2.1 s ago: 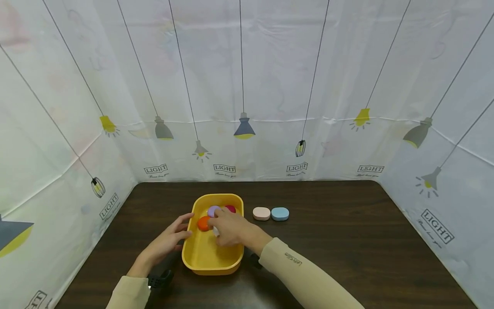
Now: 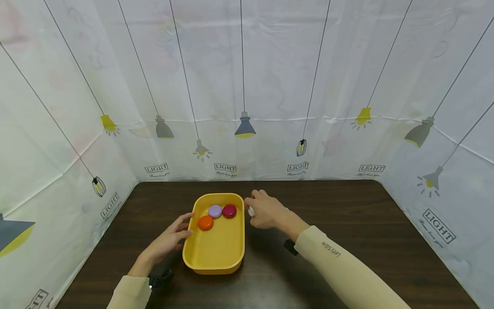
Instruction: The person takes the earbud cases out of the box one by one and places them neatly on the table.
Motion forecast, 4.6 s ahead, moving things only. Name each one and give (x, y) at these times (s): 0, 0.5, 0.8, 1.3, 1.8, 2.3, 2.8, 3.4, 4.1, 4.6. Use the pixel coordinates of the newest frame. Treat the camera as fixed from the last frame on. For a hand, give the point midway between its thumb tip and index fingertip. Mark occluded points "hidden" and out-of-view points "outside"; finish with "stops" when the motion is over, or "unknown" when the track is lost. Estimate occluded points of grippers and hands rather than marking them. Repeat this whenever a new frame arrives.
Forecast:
white round earbud case: (252, 211) (267, 208) (273, 206) (283, 206) (292, 207) (297, 211) (296, 212) hidden hidden (299, 213)
right hand: (256, 212) (267, 210) (277, 208) (286, 207) (295, 208) (300, 211) (298, 213) (296, 210) (276, 205) (261, 204)

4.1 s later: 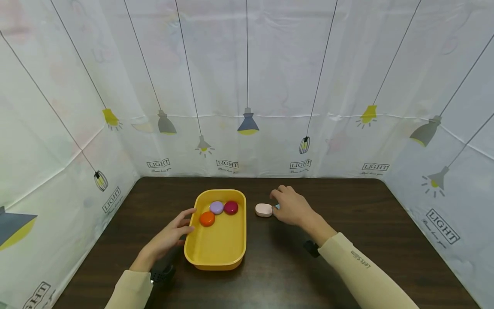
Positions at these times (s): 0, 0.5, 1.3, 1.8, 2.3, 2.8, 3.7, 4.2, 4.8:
dark magenta round earbud case: (231, 208) (231, 208) (231, 208) (231, 208) (231, 208) hidden hidden hidden (220, 226)
right hand: (278, 203) (263, 201) (243, 201) (234, 203) (230, 203) (230, 207) (229, 212) (227, 218) (226, 225)

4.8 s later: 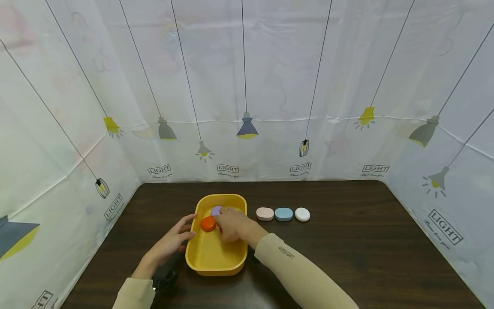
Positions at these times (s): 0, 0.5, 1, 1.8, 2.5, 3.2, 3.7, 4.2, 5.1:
dark magenta round earbud case: (221, 230) (219, 228) (224, 226) (242, 216) (257, 217) (262, 227) stops
right hand: (226, 229) (224, 229) (228, 227) (245, 216) (260, 217) (265, 227) (266, 230) (265, 227) (246, 214)

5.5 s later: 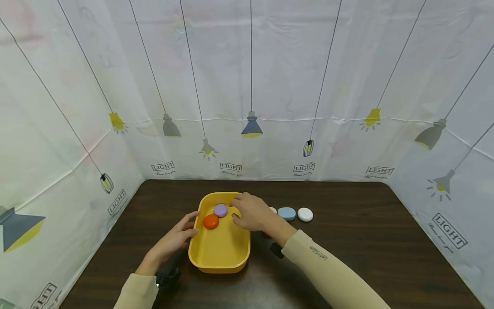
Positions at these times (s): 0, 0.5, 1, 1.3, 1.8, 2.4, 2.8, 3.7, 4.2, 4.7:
lavender round earbud case: (221, 210) (221, 210) (218, 213) (217, 210) hidden hidden hidden (222, 229) (227, 231) (237, 231)
right hand: (237, 211) (228, 212) (224, 216) (224, 219) (226, 222) (227, 222) (226, 224) (226, 230) (230, 232) (241, 232)

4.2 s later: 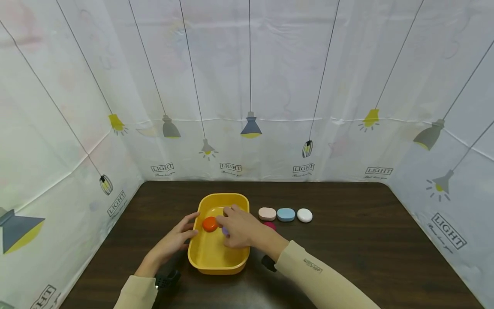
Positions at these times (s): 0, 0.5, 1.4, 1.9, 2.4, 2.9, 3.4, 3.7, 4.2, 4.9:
lavender round earbud case: (226, 232) (236, 231) (264, 226) (280, 224) (286, 230) stops
right hand: (230, 233) (240, 233) (267, 226) (283, 224) (288, 229) (288, 231) (284, 219) (277, 214) (262, 210) (237, 215)

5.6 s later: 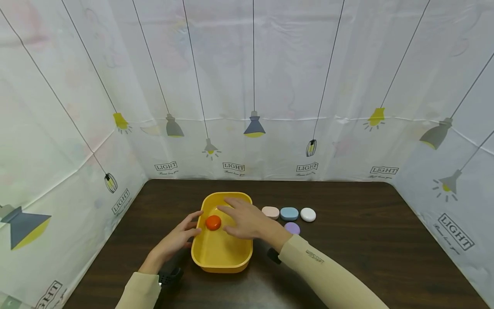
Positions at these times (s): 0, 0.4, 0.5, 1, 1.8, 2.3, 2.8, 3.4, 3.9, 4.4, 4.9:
orange round earbud case: (213, 222) (213, 222) (213, 222) (212, 224) (215, 231) (219, 236) (221, 235) (225, 229) (232, 227) (244, 224) (262, 219)
right hand: (227, 216) (221, 219) (219, 220) (217, 226) (221, 234) (226, 239) (226, 237) (228, 232) (235, 230) (248, 225) (267, 221)

